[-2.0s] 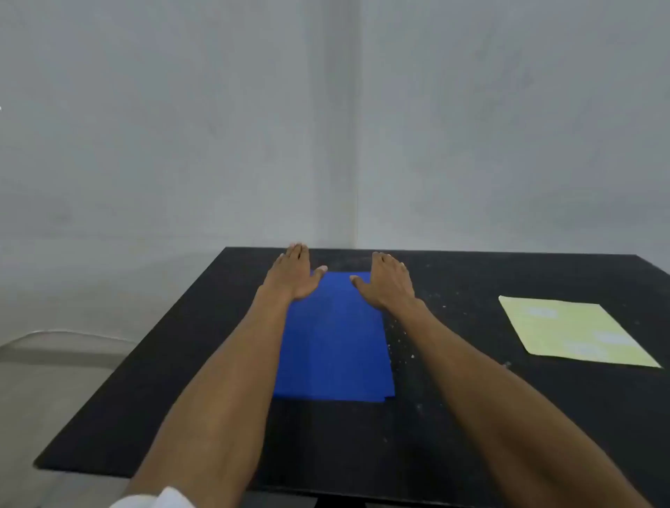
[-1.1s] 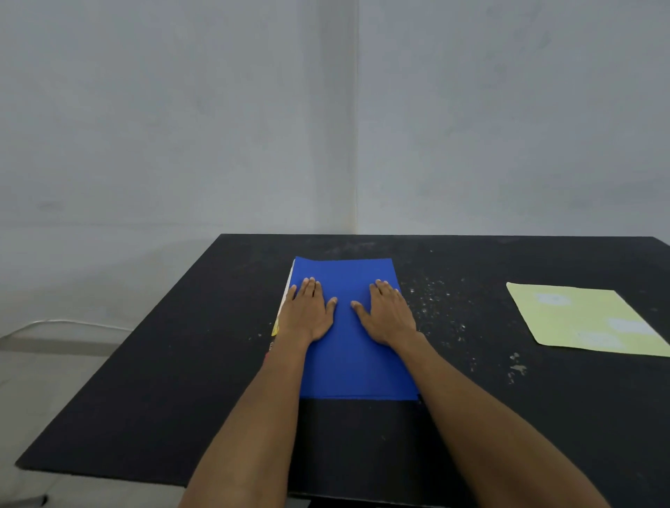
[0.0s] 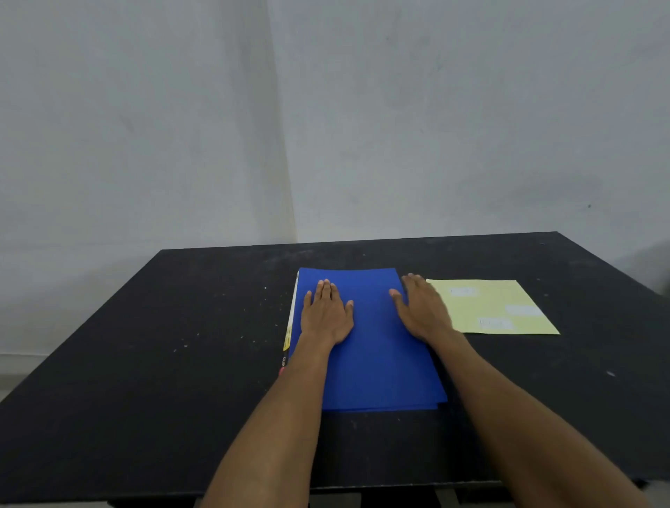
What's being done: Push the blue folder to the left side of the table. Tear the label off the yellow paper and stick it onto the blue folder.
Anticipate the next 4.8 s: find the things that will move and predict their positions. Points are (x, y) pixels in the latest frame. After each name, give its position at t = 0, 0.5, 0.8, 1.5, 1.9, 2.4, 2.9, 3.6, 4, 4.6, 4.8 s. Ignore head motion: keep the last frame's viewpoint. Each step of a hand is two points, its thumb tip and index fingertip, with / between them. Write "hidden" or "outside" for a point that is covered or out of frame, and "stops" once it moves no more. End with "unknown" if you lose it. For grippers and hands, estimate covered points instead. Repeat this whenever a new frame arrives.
yellow paper sheet: (487, 306) (487, 306) (487, 306) (465, 310) stops
small white label: (463, 291) (463, 291) (463, 291) (463, 291) (463, 291) (463, 291) (447, 292) (449, 295) (448, 296) (431, 280) (421, 277)
left hand: (348, 302)/(328, 282) (366, 299)/(346, 279) (390, 295)/(372, 275) (425, 298)/(411, 274) (432, 306)/(418, 285) (433, 302)/(425, 289) (444, 292)/(433, 288) (429, 290)/(433, 295) (430, 292)/(431, 294) (411, 280)/(414, 280) (403, 277)/(406, 276)
right hand: (395, 292)/(408, 279) (452, 302)/(468, 293) (441, 304)/(459, 293) (449, 300)/(452, 283) (449, 302)/(452, 291) (449, 299)/(453, 293) (448, 299)/(454, 292) (438, 302)/(452, 290) (438, 301)/(452, 289) (434, 302)/(458, 277) (437, 277)/(443, 279)

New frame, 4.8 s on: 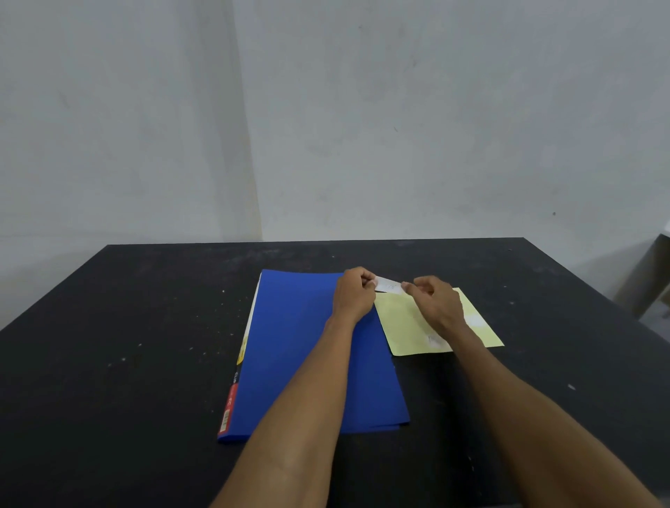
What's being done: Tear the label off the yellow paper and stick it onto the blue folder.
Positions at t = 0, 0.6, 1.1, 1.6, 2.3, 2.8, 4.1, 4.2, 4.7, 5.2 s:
small white label: (388, 285) (342, 282) (290, 275) (272, 277) (272, 280) (271, 281) (270, 280) (270, 280) (270, 280) (260, 284)
left hand: (371, 282)/(374, 282) (328, 279)/(322, 273) (273, 269)/(265, 264) (253, 270)/(251, 268) (257, 273)/(251, 272) (253, 275)/(256, 278) (267, 275)/(258, 265) (272, 280)/(265, 269) (294, 323)/(280, 300) (288, 336)/(271, 312)
right hand: (405, 284)/(412, 285) (357, 279)/(357, 286) (307, 269)/(304, 274) (284, 270)/(295, 264) (286, 274)/(296, 269) (287, 274)/(292, 271) (290, 280)/(302, 269) (295, 286)/(310, 278) (312, 321)/(328, 303) (306, 333)/(325, 313)

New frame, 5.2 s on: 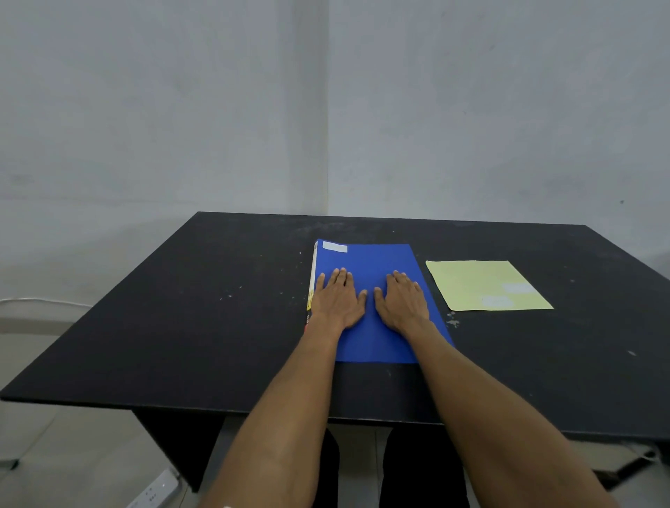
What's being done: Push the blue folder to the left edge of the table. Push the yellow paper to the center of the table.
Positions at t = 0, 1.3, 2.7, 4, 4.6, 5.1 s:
blue folder: (371, 299) (237, 290) (258, 251) stops
small white label: (335, 247) (224, 241) (249, 212) stops
left hand: (362, 290)/(346, 271) (229, 283)/(223, 265) (253, 240)/(246, 227) (322, 266)/(308, 249) (424, 281)/(407, 262) (473, 286)/(449, 266)
right hand: (378, 289)/(392, 276) (244, 281)/(268, 268) (270, 241)/(289, 233) (331, 267)/(351, 255) (438, 280)/(456, 270) (485, 283)/(497, 281)

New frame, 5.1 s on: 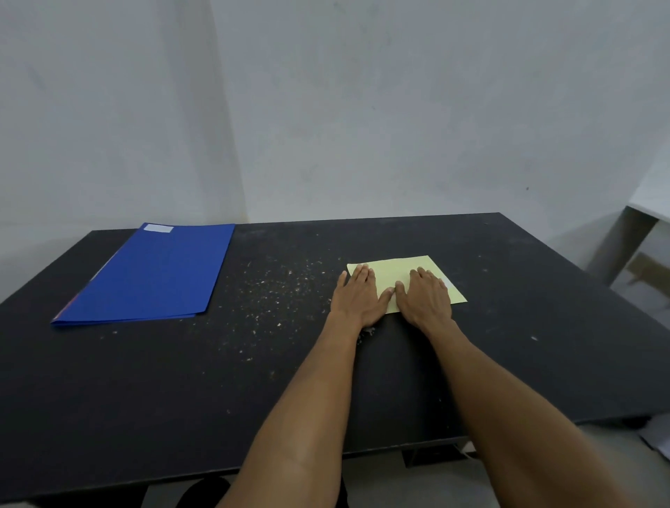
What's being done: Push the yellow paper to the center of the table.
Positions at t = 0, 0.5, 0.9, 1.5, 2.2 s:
yellow paper sheet: (402, 284) (390, 279) (375, 269) (362, 245) (355, 234)
left hand: (388, 287)/(367, 267) (370, 286)/(357, 265) (357, 276)/(344, 257) (345, 250)/(335, 236) (340, 236)/(331, 223)
right hand: (401, 282)/(415, 278) (395, 278)/(402, 285) (383, 267)/(391, 271) (371, 242)/(379, 249) (365, 229)/(373, 237)

